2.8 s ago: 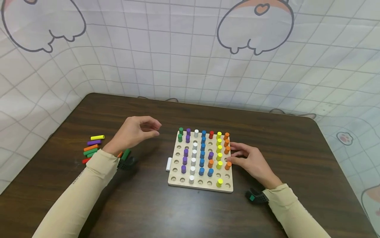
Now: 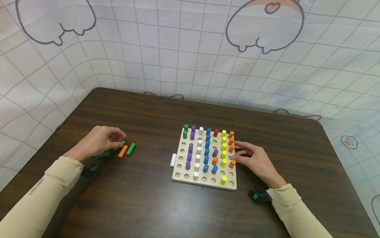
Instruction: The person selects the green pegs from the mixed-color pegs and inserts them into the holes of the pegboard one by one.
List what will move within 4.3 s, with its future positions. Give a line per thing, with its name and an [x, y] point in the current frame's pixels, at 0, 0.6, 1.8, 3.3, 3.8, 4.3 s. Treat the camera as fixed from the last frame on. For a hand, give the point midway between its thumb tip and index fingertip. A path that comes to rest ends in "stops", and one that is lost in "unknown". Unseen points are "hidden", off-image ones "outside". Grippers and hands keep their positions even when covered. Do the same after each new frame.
green peg: [121, 143] [123, 142] [135, 132] [169, 128] [176, 130] [179, 133]
left hand: [126, 141] [127, 141] [137, 132] [170, 129] [176, 131] [179, 134]

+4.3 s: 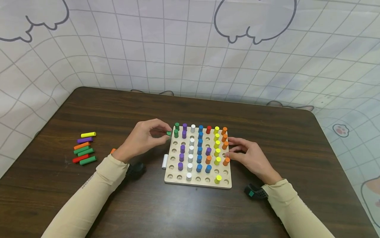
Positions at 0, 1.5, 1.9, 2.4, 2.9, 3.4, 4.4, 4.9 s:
green peg: [169, 134] [175, 139] stops
left hand: [170, 134] [175, 140] [176, 140] [175, 140] [175, 140] [175, 140] [164, 134] [151, 133]

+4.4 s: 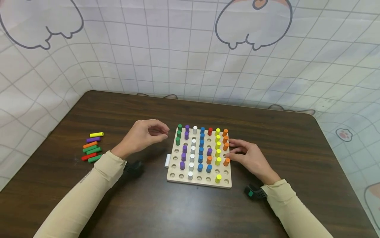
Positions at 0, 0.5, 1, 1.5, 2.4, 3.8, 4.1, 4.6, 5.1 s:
left hand: [167, 134] [155, 133] [143, 136] [135, 139] [134, 144] [133, 142] [135, 143] [135, 146] [139, 148]

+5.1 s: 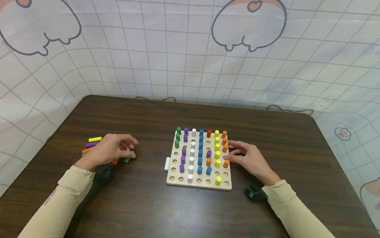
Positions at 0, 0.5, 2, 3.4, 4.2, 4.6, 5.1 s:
green peg: [129, 157] [131, 156] [141, 152] [160, 137] [170, 141] [173, 146] [175, 149]
left hand: [138, 151] [136, 152] [143, 154] [161, 140] [171, 142] [173, 146] [175, 148]

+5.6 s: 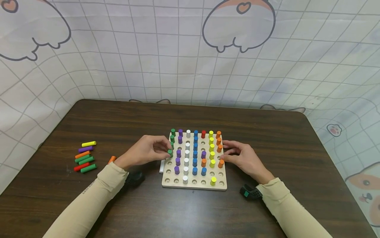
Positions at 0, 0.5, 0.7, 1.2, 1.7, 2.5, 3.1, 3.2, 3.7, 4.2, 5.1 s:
green peg: [88, 169] [88, 169] [88, 169] [88, 169] [88, 169] [88, 169] [90, 168] [90, 169] [93, 174] [93, 176] [104, 160]
left hand: [170, 152] [166, 152] [160, 150] [137, 147] [116, 146] [96, 162] [97, 165] [98, 166] [103, 170] [104, 173] [109, 160]

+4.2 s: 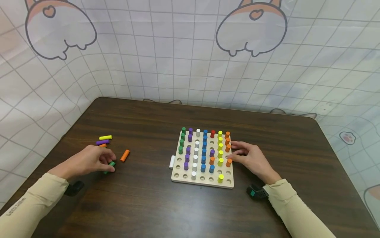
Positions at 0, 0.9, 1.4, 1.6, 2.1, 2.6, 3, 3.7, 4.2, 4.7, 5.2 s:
green peg: [110, 167] [120, 152] [133, 146] [140, 145] [157, 143] [171, 147] [177, 152] [179, 156] stops
left hand: [119, 165] [124, 153] [136, 148] [143, 147] [158, 144] [172, 148] [177, 152] [178, 155] [179, 156] [175, 154] [152, 147]

